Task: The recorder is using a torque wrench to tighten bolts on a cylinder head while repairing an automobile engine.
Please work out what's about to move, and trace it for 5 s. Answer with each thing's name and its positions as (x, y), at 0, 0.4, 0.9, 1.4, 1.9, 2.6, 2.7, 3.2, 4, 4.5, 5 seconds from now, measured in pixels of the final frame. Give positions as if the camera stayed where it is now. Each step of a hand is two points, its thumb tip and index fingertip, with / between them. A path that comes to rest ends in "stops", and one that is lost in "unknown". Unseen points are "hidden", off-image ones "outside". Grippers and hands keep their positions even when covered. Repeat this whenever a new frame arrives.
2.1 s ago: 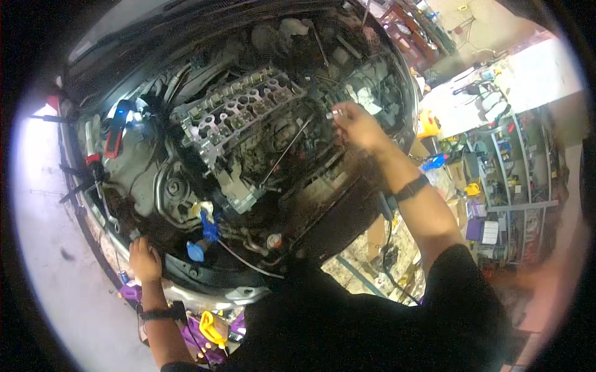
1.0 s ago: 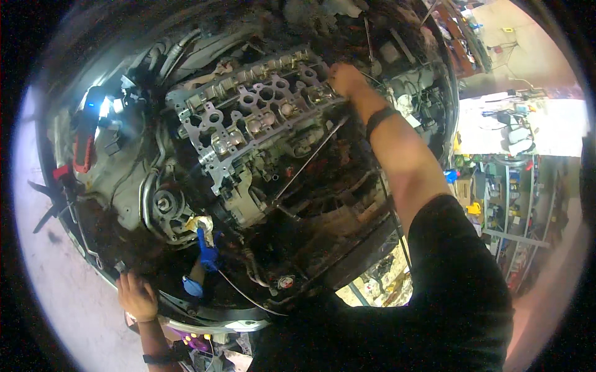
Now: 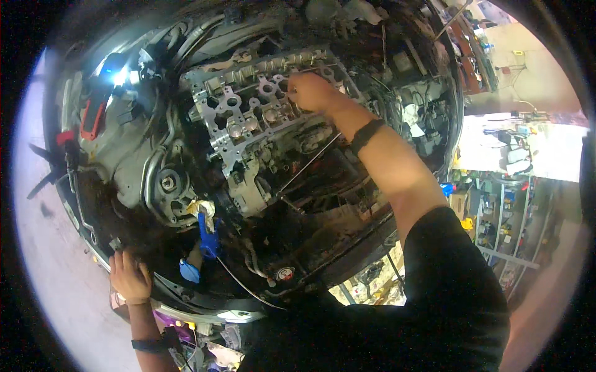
beam torque wrench with extension: (310, 162) (310, 162) (310, 162) (310, 162) (310, 162) (310, 162) (310, 162) (319, 154) (351, 244) (420, 327) (457, 160)
small white rag: hidden hidden hidden (225, 288) (253, 105) (225, 244) (222, 251) (236, 277) (248, 337) outside (354, 212)
left hand: (139, 261)/(127, 249) (139, 261)/(127, 248) (137, 261)/(127, 248) (184, 246)/(190, 222) (217, 259)/(205, 238) (228, 244)/(227, 228) (227, 252)/(226, 236) (244, 279)/(243, 268) (274, 326)/(256, 316) outside (413, 207)/(367, 167)
right hand: (289, 97)/(291, 88) (288, 97)/(291, 90) (291, 101)/(291, 84) (215, 239)/(201, 225) (270, 101)/(269, 97) (251, 235)/(244, 230) (288, 179)/(287, 178) (302, 174)/(294, 166) (315, 273)/(313, 258) (465, 276)/(465, 237) (485, 169)/(489, 155)

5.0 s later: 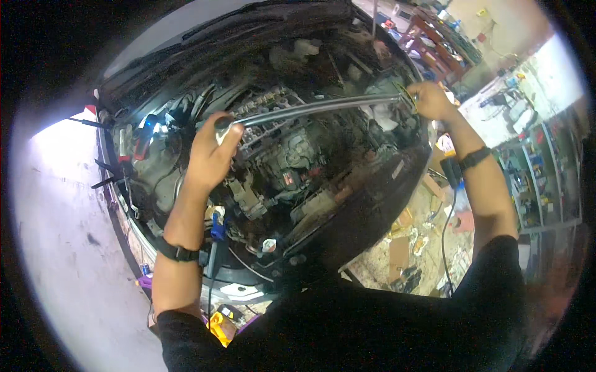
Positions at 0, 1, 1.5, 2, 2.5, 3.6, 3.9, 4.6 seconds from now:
beam torque wrench with extension: (326, 105) (296, 72) (296, 76) (298, 99) (257, 115) (274, 68) (280, 66) (283, 106)
small white rag: (222, 136) hidden hidden hidden hidden hidden hidden (238, 143)
left hand: (242, 124)/(234, 123) (255, 84)/(246, 88) (241, 92)/(242, 92) (240, 90)/(237, 92) (249, 86)/(246, 88) (236, 85)/(230, 83) (244, 105)/(238, 104) (244, 136)/(241, 136)
right hand: (403, 108)/(407, 97) (355, 67)/(350, 61) (350, 78)/(356, 73) (380, 157)/(365, 150) (276, 215)/(280, 210) (349, 112)/(356, 109) (354, 87)/(358, 83) (370, 187)/(374, 186)

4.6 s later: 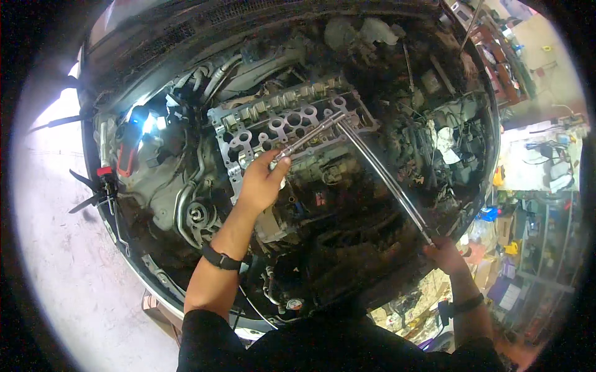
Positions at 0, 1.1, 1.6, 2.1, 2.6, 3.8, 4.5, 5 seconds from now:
beam torque wrench with extension: (387, 179) (381, 178) (383, 183) (385, 182) (384, 177) (388, 182) (391, 191) (389, 190)
small white rag: (276, 167) hidden hidden (239, 200) (239, 201) (228, 95) (237, 98) (244, 94)
left hand: (288, 162)/(282, 155) (236, 169)/(223, 173) (225, 178)/(214, 178) (237, 190)/(234, 195) (237, 193)/(235, 199) (235, 90)/(247, 88) (244, 93)/(251, 93) (254, 91)/(260, 87)
right hand: (425, 253)/(428, 250) (395, 237)/(401, 228) (395, 233)/(403, 222) (397, 234)/(405, 223) (397, 235)/(405, 224) (401, 255)/(411, 245) (402, 262)/(413, 250) (404, 263)/(415, 247)

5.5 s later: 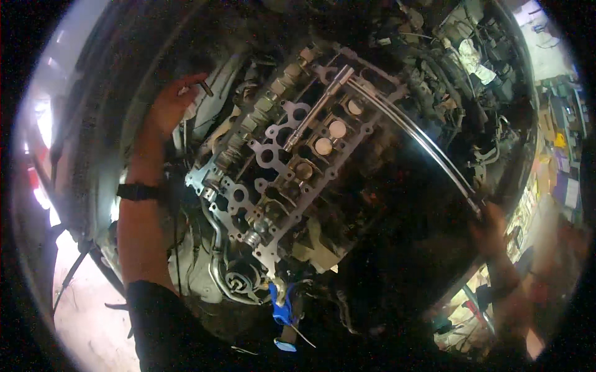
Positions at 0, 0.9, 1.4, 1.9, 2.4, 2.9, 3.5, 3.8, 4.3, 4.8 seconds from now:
beam torque wrench with extension: (424, 139) (417, 144) (413, 143) (419, 135) (377, 21) (346, 22) (326, 3) outside (308, 4) (384, 68)
small white rag: (184, 91) hidden hidden hidden hidden (221, 111) (233, 98) (232, 98) (246, 91) (235, 99)
small metal socket bit: (206, 89) (261, 108) (258, 108) (243, 133) (244, 132) hidden hidden hidden hidden hidden
left hand: (196, 92)/(200, 79) (255, 112)/(249, 108) (265, 115)/(254, 114) (242, 136)/(237, 121) (162, 37)/(177, 51) (210, 54)/(210, 74) (214, 51)/(218, 68) (195, 63)/(206, 81) (211, 51)/(233, 74) (205, 58)/(221, 73)
right hand: (473, 222)/(481, 203) (464, 215)/(472, 201) (464, 216)/(471, 204) (469, 211)/(470, 209) (517, 86)/(511, 58) (468, 23)/outside outside outside outside (539, 139)/(519, 134)

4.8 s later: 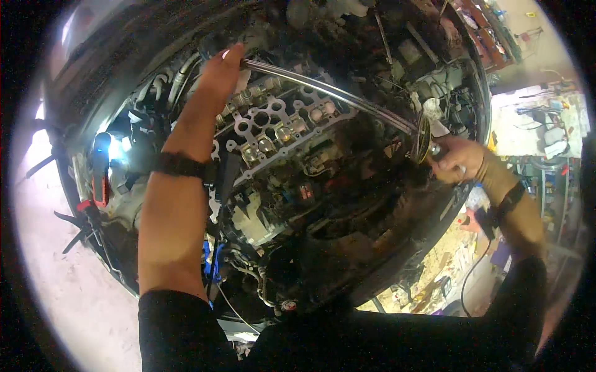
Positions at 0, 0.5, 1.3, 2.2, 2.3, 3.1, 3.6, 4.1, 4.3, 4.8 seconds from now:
beam torque wrench with extension: (340, 94) (313, 116) (276, 162) (283, 156) (285, 157) (301, 71) (290, 55) (245, 65) (234, 73) (211, 67)
small white rag: (242, 81) hidden hidden hidden hidden (177, 126) stops
left hand: (238, 45)/(241, 60) (173, 125)/(169, 122) (187, 113)/(190, 114) (254, 104)/(250, 95) (252, 105)/(244, 99) (221, 120)/(216, 115) (224, 122)/(217, 120) (218, 116)/(211, 115) (216, 116)/(212, 115) (214, 112)/(208, 115)
right hand: (443, 164)/(431, 162) (412, 209)/(411, 212) (285, 303)/(297, 299) (320, 284)/(322, 263) (319, 289)/(326, 266) (410, 115)/(412, 94) (395, 71)/(401, 49) (387, 42)/(394, 44) (378, 35)/(379, 30) (335, 5)/outside

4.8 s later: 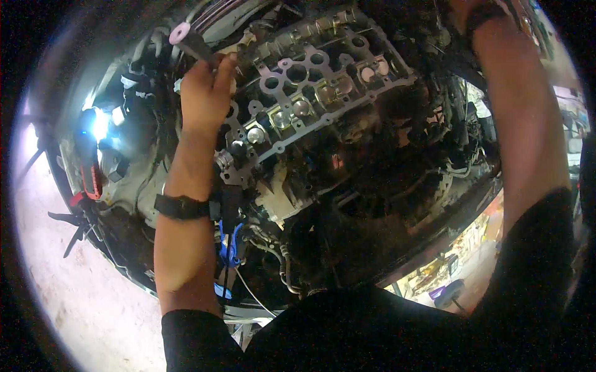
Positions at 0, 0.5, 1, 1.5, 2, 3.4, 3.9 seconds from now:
beam torque wrench with extension: (231, 5) (360, 12) (346, 109) (264, 174) (276, 157) (364, 25) (281, 5)
small white rag: (178, 85) hidden hidden hidden (239, 93) hidden hidden
left hand: (234, 60)/(226, 64) (186, 70)/(188, 71) (194, 69)/(200, 65) (199, 64)/(206, 65) (246, 74)/(241, 58) (269, 119)/(252, 111) (266, 119)/(246, 114)
right hand: outside (491, 79)/(492, 55) (427, 273)/(417, 241) (260, 318)/(267, 304) (290, 321)/(294, 295) (471, 24)/(466, 10) outside

